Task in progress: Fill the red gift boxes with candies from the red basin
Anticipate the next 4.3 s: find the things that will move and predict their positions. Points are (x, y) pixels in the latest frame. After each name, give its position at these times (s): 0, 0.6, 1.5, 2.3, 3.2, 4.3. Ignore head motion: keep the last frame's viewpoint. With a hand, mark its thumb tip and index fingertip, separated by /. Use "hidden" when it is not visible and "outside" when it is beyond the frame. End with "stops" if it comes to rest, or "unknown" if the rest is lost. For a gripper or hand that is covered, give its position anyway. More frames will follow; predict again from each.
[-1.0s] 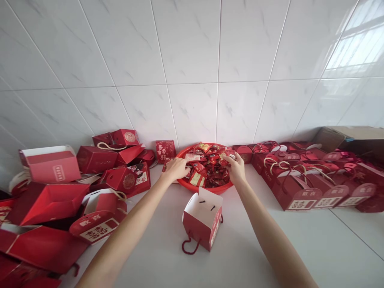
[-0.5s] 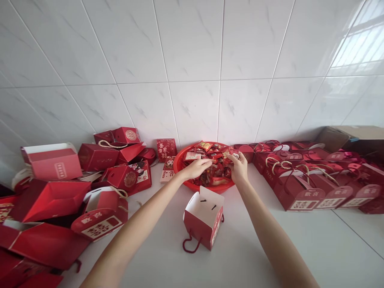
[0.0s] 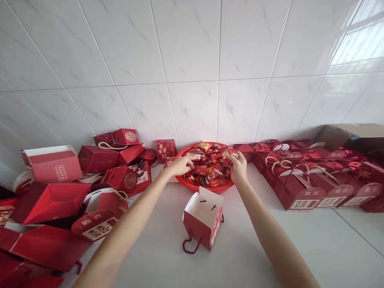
small red gift box with dark red cord handles: (203, 218) (203, 218) (203, 218) (206, 220) (205, 223) (205, 228)
dark red patterned snack packet: (230, 154) (230, 153) (220, 156) (208, 182) (204, 200) (202, 224)
small red and gold wrapped candy: hidden (188, 170) (202, 198) (206, 221) (206, 221) hidden
left hand: (187, 168)/(195, 170) (188, 176)/(187, 175) (201, 192)/(206, 185) (190, 221)/(197, 203) (189, 223)/(198, 206) unknown
right hand: (225, 154)/(233, 155) (225, 154)/(232, 154) (216, 163)/(218, 154) (201, 196)/(201, 188) (201, 204)/(196, 206) (224, 222)/(229, 214)

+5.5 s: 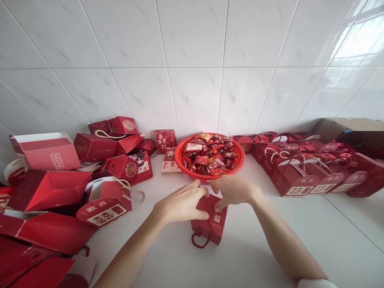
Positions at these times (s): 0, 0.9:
left hand: (207, 217)/(209, 203) (211, 221)/(218, 195)
right hand: (214, 210)/(216, 196) (225, 206)/(211, 204)

